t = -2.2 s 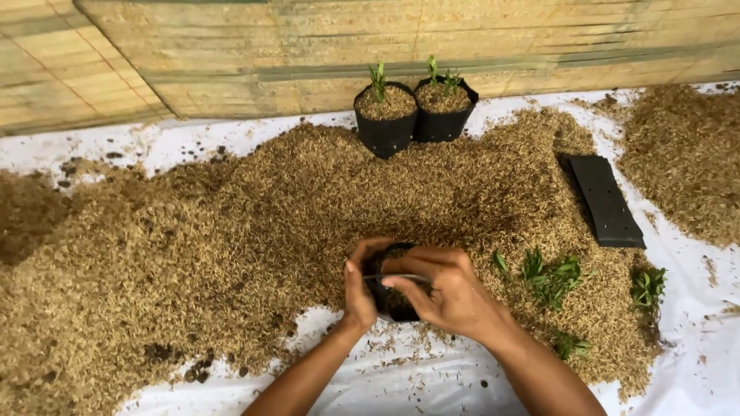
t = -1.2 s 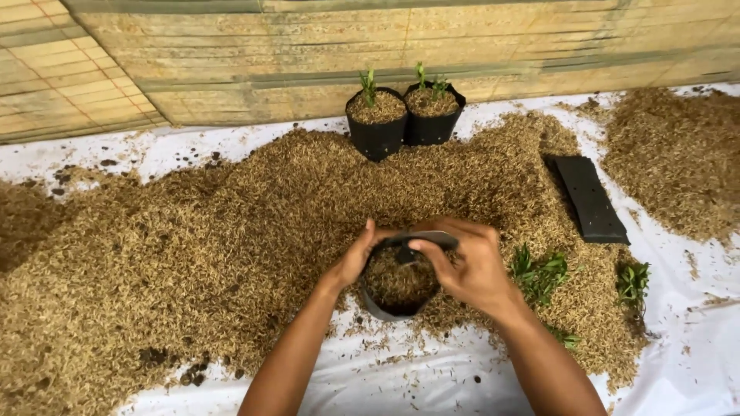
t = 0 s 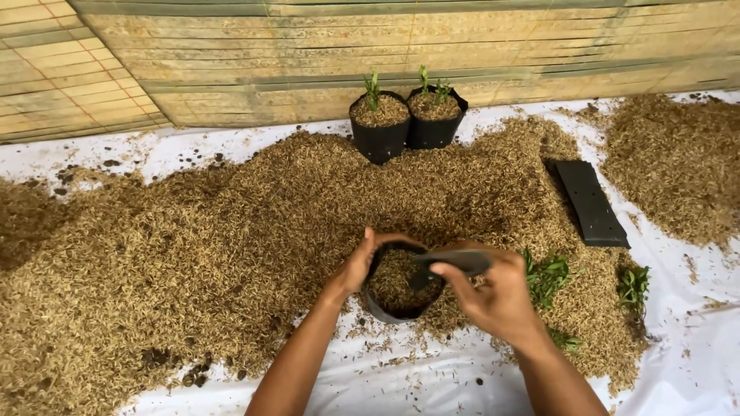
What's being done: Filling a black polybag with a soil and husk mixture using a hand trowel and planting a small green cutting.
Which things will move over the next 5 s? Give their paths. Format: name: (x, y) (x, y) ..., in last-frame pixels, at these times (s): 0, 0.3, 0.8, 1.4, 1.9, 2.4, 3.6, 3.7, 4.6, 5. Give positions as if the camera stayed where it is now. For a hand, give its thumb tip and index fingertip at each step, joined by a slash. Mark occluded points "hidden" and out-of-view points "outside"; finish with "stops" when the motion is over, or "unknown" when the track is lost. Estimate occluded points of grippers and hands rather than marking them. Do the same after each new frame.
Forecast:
black hand trowel: (437, 265) (432, 269) (449, 174) (393, 211) (435, 214) (439, 267) (428, 212) (402, 215) (433, 237) (407, 208)
left hand: (370, 221)/(436, 247) (367, 235)/(426, 252) (335, 220)/(345, 218) (343, 231)/(338, 221) (356, 232)/(362, 237) (357, 252)/(408, 242) (334, 249)/(378, 248) (341, 250)/(383, 252) (330, 247)/(374, 251) (413, 298)/(407, 297)
right hand: (437, 267)/(430, 264) (431, 271)/(428, 277) (468, 186)/(461, 174) (405, 210)/(393, 203) (444, 204)/(434, 202) (447, 258)/(429, 249) (445, 208)/(441, 203) (413, 219)/(406, 207) (453, 228)/(443, 222) (433, 207)/(422, 199)

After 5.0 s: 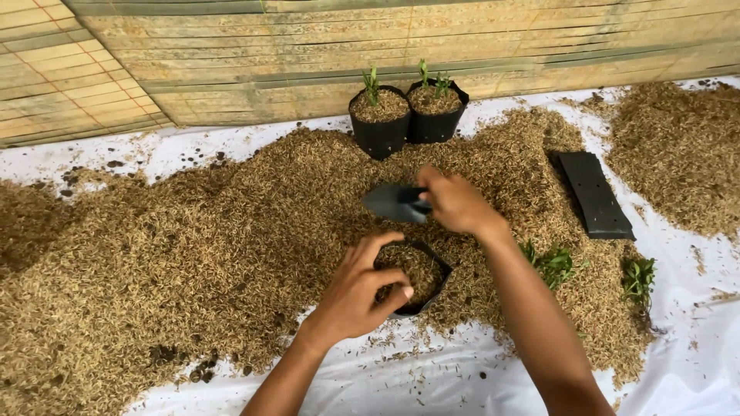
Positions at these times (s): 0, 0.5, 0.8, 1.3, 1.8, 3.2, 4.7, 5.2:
small green cutting: hidden hidden hidden (549, 270) (538, 257) (507, 267) (412, 248) (433, 222)
left hand: (410, 291)/(405, 290) (406, 281)/(401, 280) (405, 281)/(400, 278) (413, 283)/(397, 286) (498, 316)/(498, 314) (521, 290)/(522, 284) (435, 269)/(439, 264) (403, 254)/(403, 249)
right hand: (431, 200)/(419, 193) (429, 196)/(425, 180) (552, 235)/(545, 225) (532, 299)/(534, 303) (535, 290)/(532, 285) (531, 307)/(527, 286) (428, 276)/(440, 258) (432, 248)/(425, 245)

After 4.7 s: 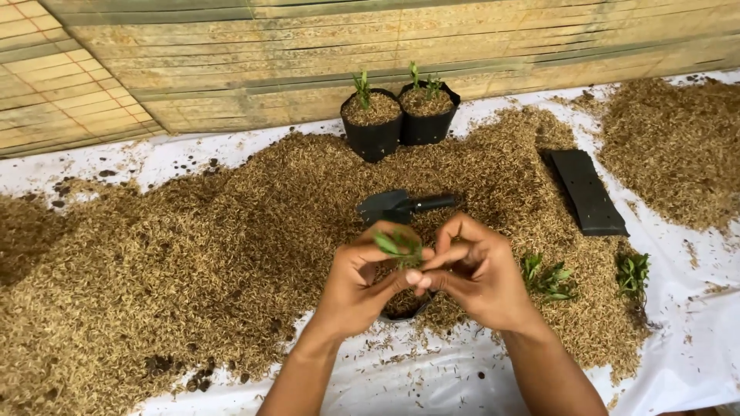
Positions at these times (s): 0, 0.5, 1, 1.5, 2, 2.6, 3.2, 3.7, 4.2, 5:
small green cutting: (400, 251) (421, 223) (417, 235) (403, 282) (392, 260) (386, 261) (388, 265) (393, 269) (383, 273) (383, 273)
left hand: (423, 271)/(427, 267) (392, 257)/(391, 251) (395, 289)/(394, 283) (393, 296)/(391, 276) (394, 281)/(386, 270) (392, 271)/(389, 263) (393, 279)/(390, 270) (396, 280)/(393, 272) (374, 290)/(373, 274) (352, 251)/(356, 247)
right hand: (417, 278)/(428, 261) (421, 250)/(414, 247) (416, 262)/(408, 260) (411, 275)/(397, 276) (403, 275)/(398, 270) (422, 281)/(402, 276) (411, 307)/(396, 264) (389, 294)/(383, 268) (419, 304)/(415, 274) (431, 209)/(428, 200)

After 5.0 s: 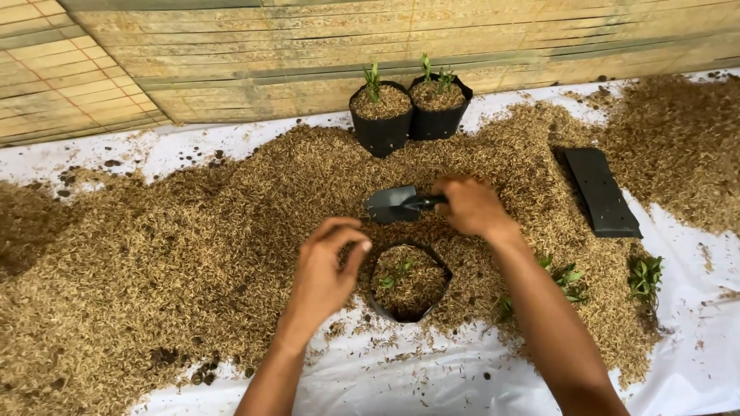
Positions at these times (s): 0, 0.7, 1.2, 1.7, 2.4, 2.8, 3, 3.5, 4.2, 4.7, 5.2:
black hand trowel: (412, 205) (398, 212) (468, 223) (465, 243) (460, 230) (435, 239) (449, 244) (448, 232) (422, 261) (422, 266) (412, 267)
small green cutting: (395, 275) (395, 275) (395, 275) (398, 283) (413, 294) stops
left hand: (363, 249)/(367, 246) (350, 238)/(351, 203) (388, 302)/(395, 272) (383, 285)/(411, 271) (402, 292)/(414, 284) (402, 288)/(414, 282) (402, 293)/(414, 284) (407, 341)/(403, 261) (365, 288)/(393, 234) (364, 277)/(397, 234) (350, 272)/(405, 238)
right hand: (442, 208)/(439, 199) (425, 219)/(420, 209) (497, 227)/(497, 217) (496, 241)/(485, 231) (493, 226)/(484, 214) (452, 230)/(451, 224) (487, 224)/(467, 228) (456, 240)/(460, 217) (433, 257)/(418, 261) (428, 262)/(417, 266) (419, 261)/(398, 271)

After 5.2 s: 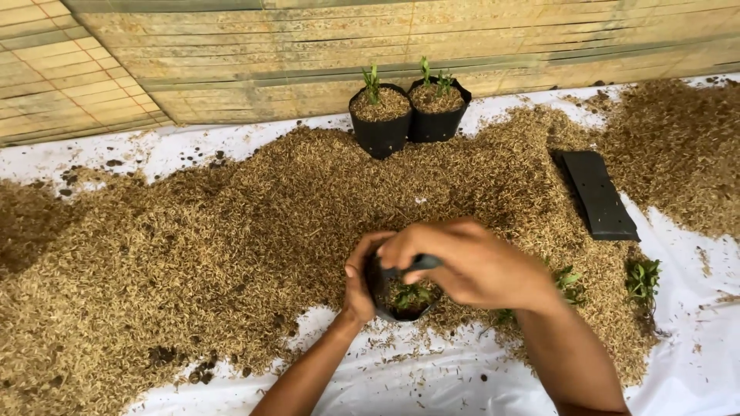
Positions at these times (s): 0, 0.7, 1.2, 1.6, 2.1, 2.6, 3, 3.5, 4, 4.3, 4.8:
black hand trowel: (407, 265) (477, 242) (462, 282) (438, 290) (435, 303) (448, 281) (439, 273) (472, 240) (447, 218) (425, 234) (418, 233)
small green cutting: (410, 296) (391, 259) (400, 255) (401, 257) (397, 266) (389, 268) (386, 264) (382, 269) (415, 277) (416, 270) (400, 270)
left hand: (347, 270)/(403, 237) (404, 267)/(399, 262) (406, 264)/(404, 258) (404, 267)/(401, 267) (416, 278)/(407, 274) (415, 268)/(409, 269) (410, 261)/(407, 270) (386, 285)/(389, 259) (419, 283)/(412, 277) (414, 279)/(410, 277) (430, 302)/(431, 285)
right hand: (415, 258)/(393, 268) (481, 252)/(495, 230) (470, 303)/(480, 282) (434, 305)/(442, 287) (446, 321)/(445, 304) (479, 293)/(476, 292) (474, 281)/(467, 280) (497, 244)/(511, 229) (457, 210)/(470, 190) (443, 237)/(426, 224) (429, 235)/(418, 221)

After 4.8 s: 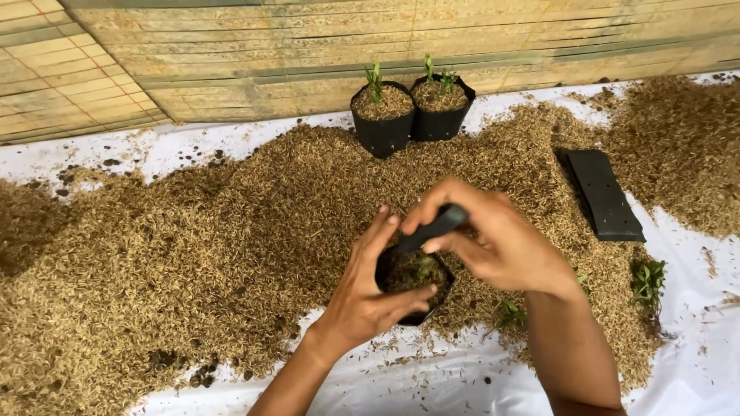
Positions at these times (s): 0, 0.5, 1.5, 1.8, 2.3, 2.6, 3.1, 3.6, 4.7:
black hand trowel: (425, 232) (454, 241) (431, 193) (383, 208) (445, 203) (463, 229) (459, 238) (450, 238) (418, 235)
small green cutting: (422, 267) (422, 267) (422, 267) (422, 267) (422, 267) (424, 272) (426, 285) (422, 291) (407, 285)
left hand: (435, 302)/(437, 284) (403, 306)/(393, 277) (342, 248)/(336, 232) (340, 239)/(325, 221) (376, 269)/(380, 256) (405, 287)/(406, 283) (415, 295)/(414, 287) (410, 298)/(410, 289) (423, 332)/(384, 235)
right hand: (436, 234)/(427, 220) (464, 233)/(472, 217) (456, 199)/(460, 182) (399, 212)/(393, 203) (470, 207)/(468, 197) (491, 233)/(485, 220) (485, 239)/(477, 223) (479, 236)/(468, 223) (408, 235)/(403, 234)

